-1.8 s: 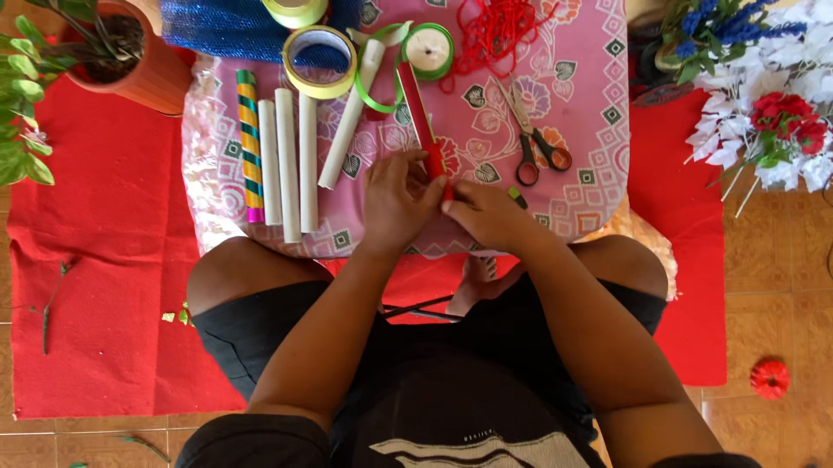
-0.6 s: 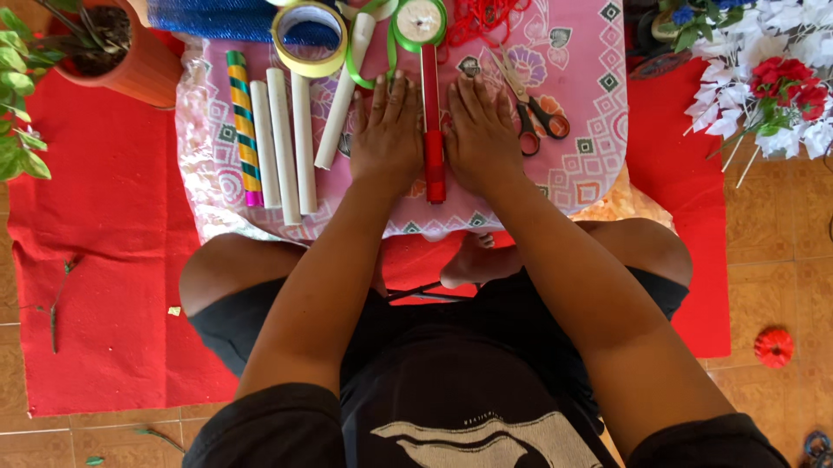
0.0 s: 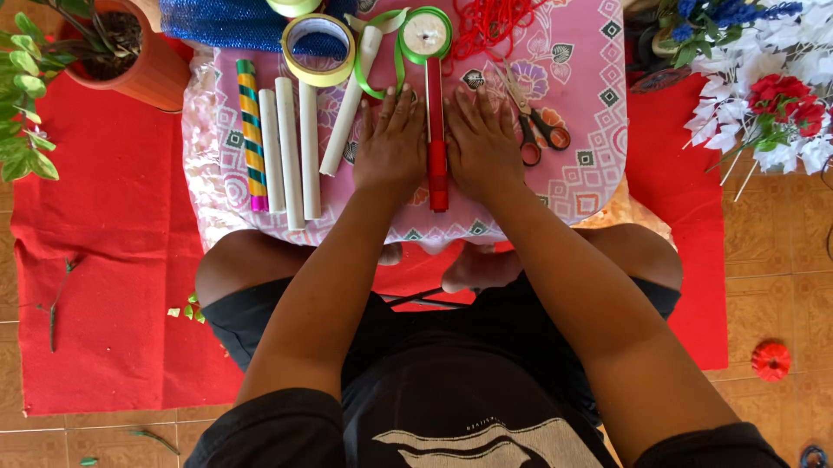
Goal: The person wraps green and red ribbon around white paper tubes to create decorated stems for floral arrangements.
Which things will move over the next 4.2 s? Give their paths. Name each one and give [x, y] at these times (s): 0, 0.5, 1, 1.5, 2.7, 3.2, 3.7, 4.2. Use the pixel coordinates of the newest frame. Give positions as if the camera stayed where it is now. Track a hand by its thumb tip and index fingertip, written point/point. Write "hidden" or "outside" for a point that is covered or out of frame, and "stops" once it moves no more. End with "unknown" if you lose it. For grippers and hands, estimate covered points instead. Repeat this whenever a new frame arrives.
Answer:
strip of pale masking tape: [380, 22] [380, 22] [380, 22] [380, 22] [379, 22] outside [445, 51] [475, 65]
left hand: [424, 131]/[423, 99] [425, 133]/[423, 99] [423, 134]/[419, 89] [426, 132]/[424, 95] [365, 29]/[357, 6] outside [424, 88]/[419, 76] [421, 99]/[432, 93]
right hand: [447, 136]/[446, 99] [446, 137]/[443, 100] [448, 136]/[448, 96] [448, 135]/[445, 100] [451, 137]/[446, 101] [450, 134]/[444, 100] [447, 122]/[465, 63] [451, 84]/[444, 82]

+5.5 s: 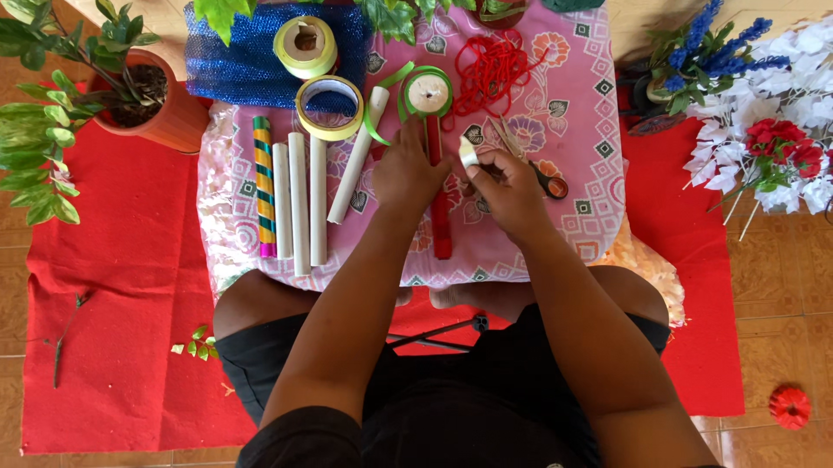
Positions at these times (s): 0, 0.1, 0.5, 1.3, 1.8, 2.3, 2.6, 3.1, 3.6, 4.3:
red and green ribbon-wrapped tube: [437, 189] [430, 188] [429, 197] [438, 211] [439, 211] [439, 210] [440, 211] [439, 211] [435, 217] [432, 237]
strip of pale masking tape: [469, 155] [468, 154] [456, 155] [452, 173] [457, 174] [458, 173] [457, 172] [457, 173] [455, 174] [453, 192]
left hand: [450, 162]/[416, 123] [443, 158]/[418, 120] [444, 169]/[452, 142] [447, 179]/[465, 160] [438, 172]/[469, 161] [440, 168]/[469, 164] [435, 162]/[469, 161] [432, 158]/[468, 161] [428, 155]/[466, 169] [437, 164]/[460, 191]
right hand: [469, 165]/[469, 164] [471, 167]/[471, 165] [472, 166]/[469, 159] [470, 175]/[468, 176] [471, 176]/[467, 176] [473, 174]/[469, 173] [472, 175]/[468, 172] [471, 176]/[468, 175] [475, 174]/[476, 180] [461, 188]/[468, 183]

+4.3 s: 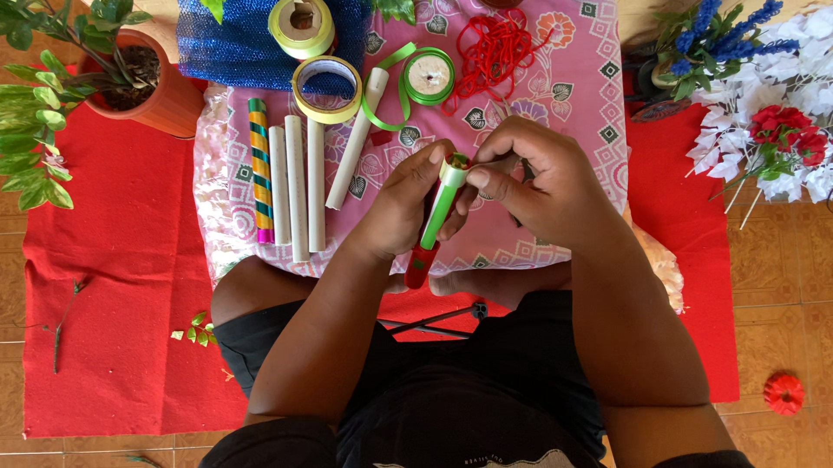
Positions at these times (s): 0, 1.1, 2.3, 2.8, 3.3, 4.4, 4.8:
strip of pale masking tape: [457, 175] [459, 196] [464, 169] [461, 171] [459, 182] [467, 172] [464, 171]
left hand: [440, 147]/[464, 175] [452, 152]/[479, 203] [428, 158]/[471, 180] [421, 158]/[475, 197] [433, 166]/[482, 220] [446, 173]/[482, 190] [440, 168]/[483, 195]
right hand: [466, 172]/[473, 166] [463, 208]/[466, 166] [487, 168]/[487, 150] [488, 165]/[488, 156] [484, 165]/[485, 158] [490, 169]/[491, 163] [479, 166]/[482, 164]

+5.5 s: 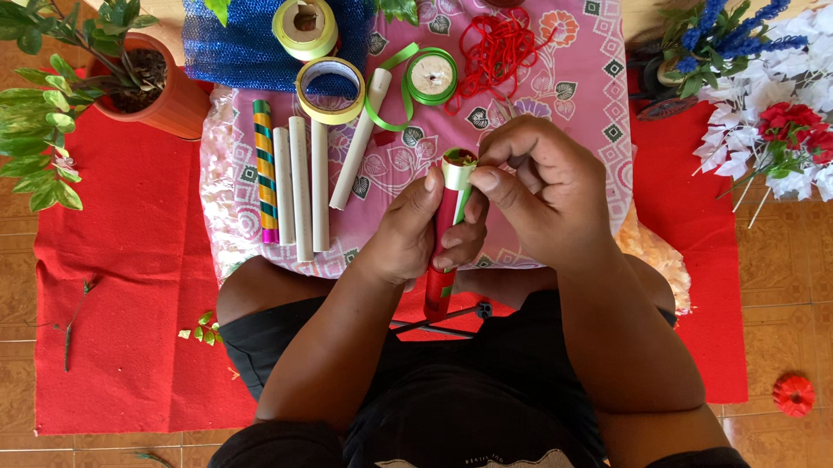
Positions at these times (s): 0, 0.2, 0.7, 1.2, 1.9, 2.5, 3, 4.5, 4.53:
red and green ribbon-wrapped tube: [448, 237] [449, 240] [456, 257] [456, 260] [457, 260] [459, 253] [446, 164] [449, 155] [449, 155]
strip of pale masking tape: [458, 175] [462, 179] [480, 196] [477, 197] [478, 199] [480, 189] [413, 72] [431, 40] [431, 41]
left hand: [433, 172]/[478, 217] [435, 174]/[480, 228] [452, 183]/[478, 251] [451, 185]/[481, 241] [452, 185]/[480, 248] [451, 174]/[485, 240] [414, 85]/[448, 93] outside/[448, 31] outside/[449, 29]
right hand: [464, 174]/[474, 169] [469, 182]/[478, 170] [505, 198]/[463, 182] [490, 208]/[466, 183] [485, 213]/[459, 180] [501, 174]/[456, 162] [451, 233]/[453, 189] [468, 175]/[449, 203] [471, 172]/[447, 210]

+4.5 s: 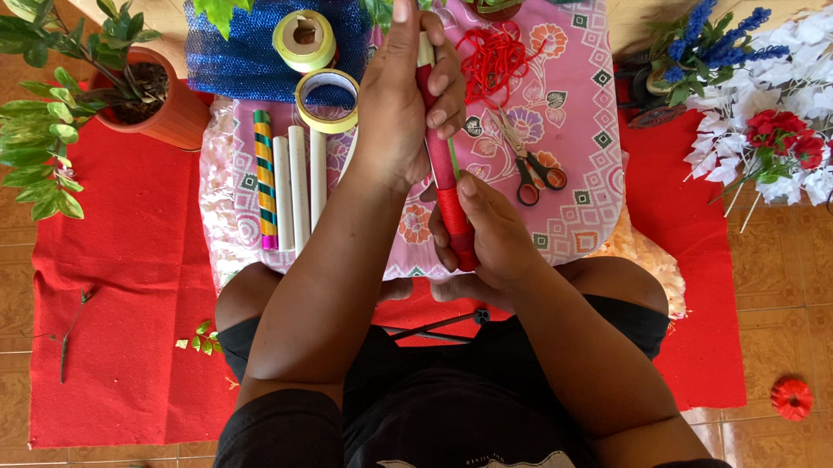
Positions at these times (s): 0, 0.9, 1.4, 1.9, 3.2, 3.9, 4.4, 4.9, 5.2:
red and green ribbon-wrapped tube: [444, 159] [447, 156] [432, 142] [452, 116] [459, 122] [461, 114] [447, 114] [424, 110] [419, 147]
strip of pale masking tape: [424, 51] [432, 54] [410, 30] hidden [505, 25] [498, 14] [461, 8] [406, 32] [381, 43]
left hand: [399, 8]/[441, 40] [408, 10]/[449, 43] outside/[421, 27] [453, 158]/[481, 118] [442, 190]/[456, 157] [440, 180]/[461, 151] [435, 172]/[451, 137] [410, 144]/[468, 120] [368, 77]/[450, 105]
right hand: [466, 175]/[442, 212] [472, 180]/[437, 204] [437, 218]/[424, 215] [471, 187]/[447, 202] [455, 185]/[455, 210] [451, 182]/[474, 199] [454, 170]/[460, 202] [433, 268]/[447, 232] [443, 255]/[449, 243]

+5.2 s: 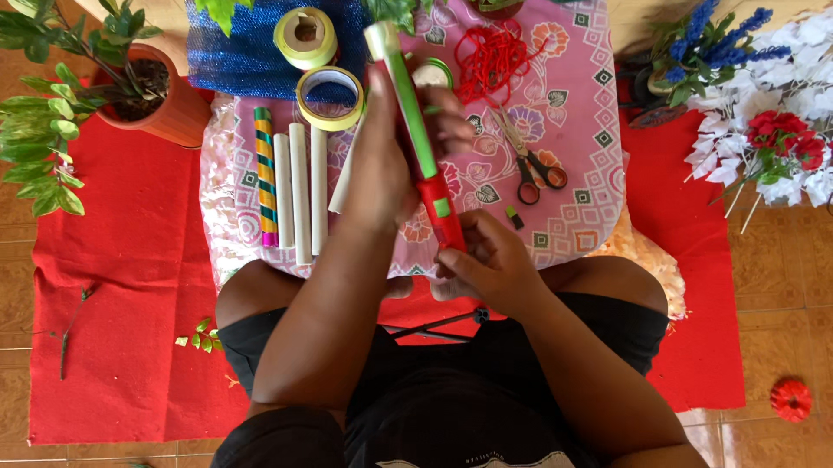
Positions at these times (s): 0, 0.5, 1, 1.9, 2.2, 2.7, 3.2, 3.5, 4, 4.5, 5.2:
red and green ribbon-wrapped tube: [420, 146] [427, 135] [425, 144] [439, 122] [426, 122] [452, 106] [443, 95] [444, 95] [454, 94] [435, 99] [428, 99]
strip of pale masking tape: [383, 40] [404, 30] [394, 40] [413, 22] [406, 30] hidden hidden hidden hidden hidden hidden
left hand: [370, 75]/[452, 103] [383, 12]/[420, 34] outside/[412, 33] [413, 79]/[455, 72] [399, 62]/[437, 52] [444, 146]/[462, 129] [430, 126]/[457, 114] [432, 127]/[460, 118] [451, 160]/[462, 132] [455, 167]/[465, 141] [441, 166]/[445, 135]
right hand: [443, 254]/[449, 242] [437, 231]/[432, 237] [428, 225]/[433, 227] [469, 182]/[444, 180] [453, 197]/[433, 190] [470, 184]/[450, 174] [459, 203]/[447, 184] [454, 202]/[446, 180] [466, 200]/[471, 167] [467, 207]/[468, 173] [459, 205]/[481, 172]

